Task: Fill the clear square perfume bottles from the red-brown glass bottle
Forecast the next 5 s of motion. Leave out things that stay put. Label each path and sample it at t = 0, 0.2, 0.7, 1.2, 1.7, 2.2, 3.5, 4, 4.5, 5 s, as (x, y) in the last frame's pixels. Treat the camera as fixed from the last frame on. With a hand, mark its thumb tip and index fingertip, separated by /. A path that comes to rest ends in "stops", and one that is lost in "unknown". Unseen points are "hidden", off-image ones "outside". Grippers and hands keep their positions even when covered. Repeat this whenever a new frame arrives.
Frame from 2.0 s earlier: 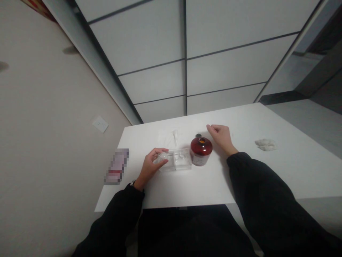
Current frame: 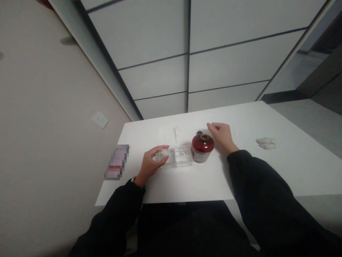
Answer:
clear spray pump with dip tube: (176, 131) (176, 131) (176, 131) (175, 133) (180, 127) (180, 140) (186, 148) (188, 147) (183, 149) (184, 149)
left hand: (168, 156)/(167, 154) (168, 156)/(166, 154) (151, 153)/(151, 134) (183, 131)/(179, 128) (182, 129)/(178, 119) (184, 144)/(184, 136) (183, 154)/(194, 137) (187, 156)/(196, 136) (186, 155)/(183, 127) (182, 156)/(188, 129)

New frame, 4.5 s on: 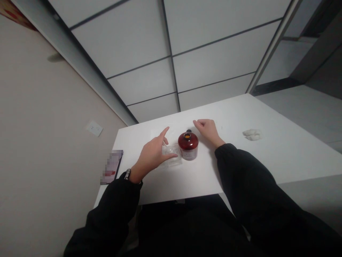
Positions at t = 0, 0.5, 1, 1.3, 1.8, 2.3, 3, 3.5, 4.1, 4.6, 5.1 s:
small black bottle cap: (189, 131) (189, 131) (189, 131) (189, 131) (189, 131) (189, 131) (189, 131) (189, 131) (189, 131) (188, 131) (198, 120)
left hand: (174, 155)/(169, 128) (170, 156)/(172, 129) (171, 155)/(174, 134) (175, 158)/(171, 132) (173, 157)/(168, 130) (174, 157)/(167, 133) (174, 154)/(171, 149) (173, 155)/(167, 149) (172, 155)/(170, 150) (168, 164)/(169, 147) (169, 168)/(167, 145)
right hand: (195, 122)/(204, 128) (195, 121)/(204, 128) (194, 122)/(204, 128) (194, 122)/(204, 128) (194, 122)/(204, 127) (194, 122)/(204, 128) (194, 122)/(204, 128) (194, 122)/(204, 128) (194, 122)/(204, 128) (186, 132)/(184, 127) (194, 123)/(191, 119)

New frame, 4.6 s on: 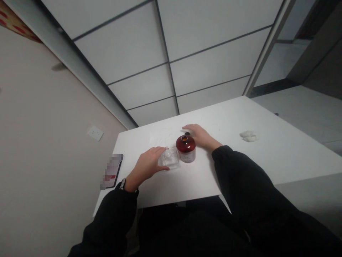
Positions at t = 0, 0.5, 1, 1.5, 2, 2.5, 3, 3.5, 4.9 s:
small black bottle cap: (187, 133) (195, 124) (183, 145) stops
left hand: (167, 167)/(168, 150) (168, 171)/(166, 148) (142, 145)/(142, 138) (145, 147)/(146, 142) (145, 147)/(147, 143) (150, 171)/(155, 149) (157, 170)/(158, 157) (158, 170)/(158, 159) (157, 171)/(155, 155)
right hand: (185, 135)/(182, 130) (192, 126)/(188, 123) (181, 145)/(179, 142) (182, 145)/(186, 134) (182, 145)/(179, 143) (191, 142)/(184, 135) (183, 128)/(181, 131) (179, 134)/(178, 139) (181, 132)/(181, 136)

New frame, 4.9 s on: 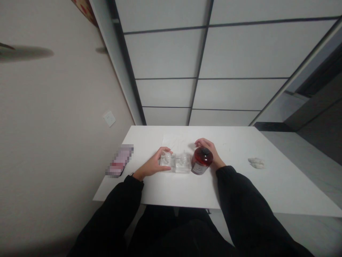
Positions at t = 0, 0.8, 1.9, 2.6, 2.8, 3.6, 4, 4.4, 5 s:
clear spray pump with dip tube: (167, 156) (167, 156) (167, 156) (166, 156) (165, 151) (168, 147) (163, 139) (166, 137) (173, 138)
left hand: (172, 169)/(170, 154) (173, 169)/(172, 156) (173, 169)/(170, 153) (171, 162)/(169, 148) (169, 156)/(165, 146) (169, 151)/(166, 142) (166, 141)/(162, 132) (171, 139)/(169, 136) (183, 168)/(185, 149)
right hand: (199, 140)/(196, 144) (198, 141)/(196, 145) (197, 142)/(196, 146) (197, 142)/(196, 146) (197, 141)/(196, 146) (197, 141)/(196, 145) (197, 142)/(196, 146) (197, 140)/(196, 145) (202, 138)/(195, 151)

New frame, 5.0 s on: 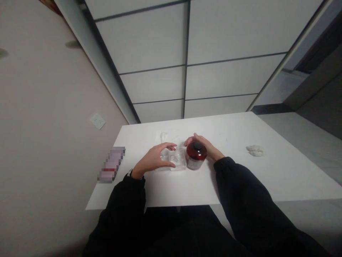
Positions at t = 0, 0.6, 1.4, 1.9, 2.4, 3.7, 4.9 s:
left hand: (176, 167)/(177, 146) (177, 167)/(183, 153) (178, 166)/(183, 153) (177, 166)/(184, 154) (181, 159)/(183, 157) (182, 168)/(180, 140) (181, 167)/(180, 141)
right hand: (193, 133)/(188, 146) (197, 133)/(185, 154) stops

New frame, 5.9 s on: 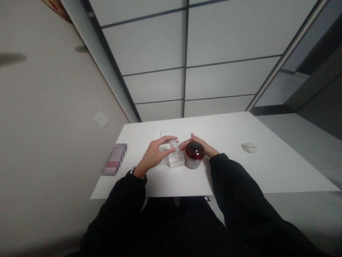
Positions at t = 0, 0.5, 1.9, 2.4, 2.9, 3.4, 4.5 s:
clear spray pump with dip tube: (174, 144) (169, 134) hidden (176, 130) hidden hidden hidden
small black bottle cap: (196, 146) (196, 146) (195, 145) (198, 145) (191, 142) hidden (191, 132)
left hand: (176, 149)/(177, 140) (172, 138)/(170, 130) (198, 147)/(203, 148) (200, 151)/(214, 151) (200, 145)/(192, 142) (200, 138)/(185, 142) (192, 136)/(194, 133)
right hand: (191, 133)/(183, 151) (190, 133)/(181, 150) (203, 153)/(186, 144) (199, 153)/(185, 142) stops

